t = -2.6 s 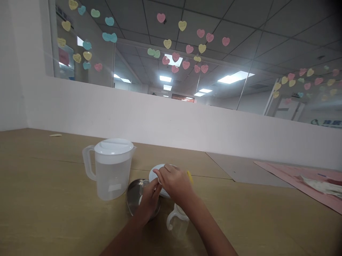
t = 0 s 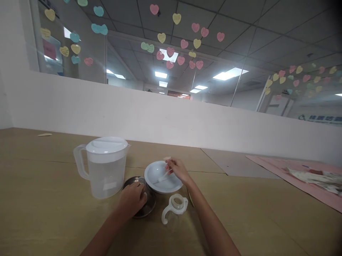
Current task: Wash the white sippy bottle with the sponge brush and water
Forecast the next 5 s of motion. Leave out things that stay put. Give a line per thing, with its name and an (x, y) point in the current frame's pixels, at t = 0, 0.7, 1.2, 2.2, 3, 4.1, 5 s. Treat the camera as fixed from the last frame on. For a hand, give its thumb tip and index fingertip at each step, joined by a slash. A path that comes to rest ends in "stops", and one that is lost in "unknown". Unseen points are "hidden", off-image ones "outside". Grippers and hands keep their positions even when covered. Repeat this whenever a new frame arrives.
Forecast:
sippy bottle with white handles: (176, 210) (176, 210) (176, 210) (176, 210) (176, 210) (169, 205) (166, 205)
silicone nipple with straw: (166, 168) (165, 176) (166, 177) (153, 181) (155, 177) (174, 165) (169, 182)
white screw collar ring: hidden (149, 192) (150, 192) (155, 182) (155, 178) (177, 172) (167, 195)
left hand: (143, 192)/(143, 194) (149, 184)/(143, 191) (150, 185)/(143, 192) (149, 184)/(150, 181) (151, 181)/(152, 180) (170, 209)/(167, 185) (164, 207)/(165, 188)
right hand: (167, 161)/(165, 164) (167, 179)/(166, 183) (169, 184)/(167, 185) (151, 193)/(145, 179) (156, 182)/(151, 175) (169, 167)/(171, 168) (173, 189)/(164, 194)

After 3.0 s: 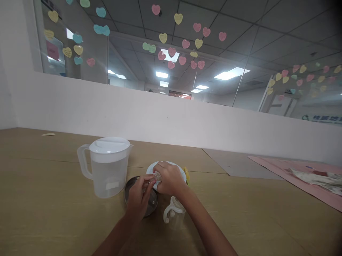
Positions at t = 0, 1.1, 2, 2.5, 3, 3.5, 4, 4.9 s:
sippy bottle with white handles: (176, 213) (171, 204) (168, 205) (166, 203) stops
silicone nipple with straw: (157, 176) (176, 164) (171, 181) (168, 191) (168, 187) stops
white screw collar ring: (158, 178) (179, 172) (169, 195) (168, 196) (167, 193) stops
clear dome bottle cap: (152, 201) (152, 201) (152, 201) (152, 201) (152, 201) (152, 201) (149, 195) (145, 186)
left hand: (153, 181)/(154, 179) (172, 208)/(169, 184) (166, 207)/(167, 187) (164, 206)/(165, 187) (164, 205)/(166, 186) (163, 206)/(167, 186) (159, 198)/(156, 177) (149, 186)/(148, 180)
right hand: (158, 181)/(153, 174) (171, 167)/(173, 168) (175, 189)/(166, 193) (164, 186)/(162, 181) (167, 193)/(171, 187) (165, 194)/(169, 187) stops

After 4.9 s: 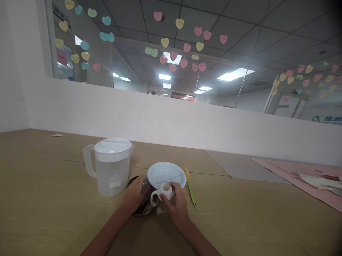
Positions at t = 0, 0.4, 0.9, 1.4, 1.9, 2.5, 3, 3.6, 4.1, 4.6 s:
clear dome bottle cap: (145, 185) (160, 180) (167, 185) (166, 186) (166, 186) (166, 186) (168, 186) (169, 184) (173, 185) (184, 179)
left hand: (149, 185)/(149, 179) (159, 185)/(157, 173) (167, 193)/(170, 178) (167, 191)/(167, 179) (167, 191)/(167, 180) (167, 191)/(166, 180) (160, 189)/(157, 173) (169, 201)/(164, 180) (172, 202)/(169, 183) (172, 203)/(170, 184)
right hand: (163, 194)/(168, 186) (163, 194)/(172, 180) (164, 195)/(175, 176) (165, 194)/(169, 178) (166, 194)/(170, 178) (165, 194)/(170, 178) (166, 196)/(175, 177) (180, 184)/(179, 191) (169, 190)/(175, 178) (183, 186)/(189, 174)

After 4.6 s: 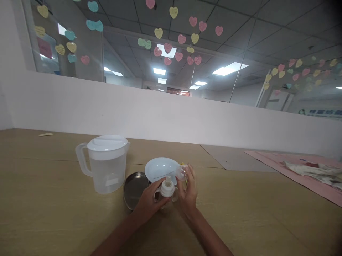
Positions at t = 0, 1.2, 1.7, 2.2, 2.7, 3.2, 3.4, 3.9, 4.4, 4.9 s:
silicone nipple with straw: (168, 181) (167, 182) (167, 180) (166, 181) (167, 181) (171, 168) (176, 153) (174, 153) (171, 160) (170, 158)
white screw collar ring: (167, 189) (167, 188) (167, 187) (166, 188) (167, 188) (169, 174) (174, 158) (174, 160) (168, 167) (167, 164)
clear dome bottle cap: (181, 174) (158, 173) stops
left hand: (169, 198)/(167, 179) (164, 200)/(167, 179) (168, 199)/(165, 176) (168, 198)/(163, 174) (169, 200)/(164, 176) (168, 199)/(164, 177) (168, 200)/(164, 177) (167, 202)/(164, 180) (167, 188)/(163, 168) (165, 169)/(166, 162)
right hand: (180, 181)/(185, 169) (164, 190)/(168, 184) (165, 189)/(167, 183) (172, 185)/(171, 170) (177, 182)/(174, 171) (170, 177)/(170, 166) (174, 161)/(174, 154) (172, 160)/(174, 154) (167, 166)/(171, 162) (164, 162)/(166, 160)

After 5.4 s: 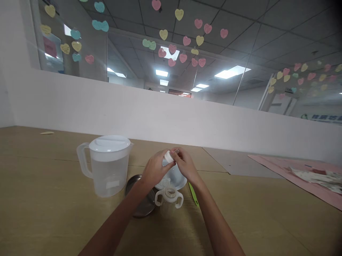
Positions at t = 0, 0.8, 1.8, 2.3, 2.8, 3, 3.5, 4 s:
translucent lidded pitcher: (110, 166) (110, 166) (110, 166) (114, 163) (118, 161) (126, 154) (138, 146) (141, 151)
silicone nipple with straw: (172, 154) hidden (168, 179) stops
white screw collar ring: (168, 158) hidden (158, 176) stops
left hand: (175, 160)/(175, 153) (160, 176)/(159, 171) (85, 135)/(88, 139) unknown
right hand: (172, 151)/(170, 154) (164, 179)/(163, 179) (178, 169)/(177, 166) (185, 164)/(184, 165) (195, 169)/(193, 171) (201, 184)/(198, 186) (193, 185)/(194, 188) (188, 187)/(192, 188)

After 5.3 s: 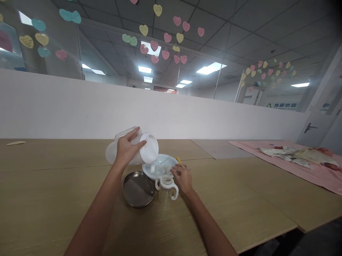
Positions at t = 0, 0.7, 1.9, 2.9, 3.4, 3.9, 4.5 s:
translucent lidded pitcher: (134, 149) (135, 149) (148, 155) (117, 156) (111, 159) (113, 162) (113, 162)
yellow sponge brush with green handle: (179, 161) (179, 161) (179, 161) (179, 161) (183, 167) (194, 161) (193, 155)
left hand: (146, 141)/(139, 127) (147, 141)/(140, 127) (159, 146)/(154, 129) (111, 131)/(91, 133) (101, 136)/(88, 133) (137, 131)/(136, 124) (163, 171)/(167, 171)
right hand: (172, 169)/(171, 169) (173, 170)/(171, 173) (185, 166)/(182, 170) (185, 167)/(183, 169) (183, 176)/(182, 173) (189, 168)/(188, 164) (188, 164)/(187, 163)

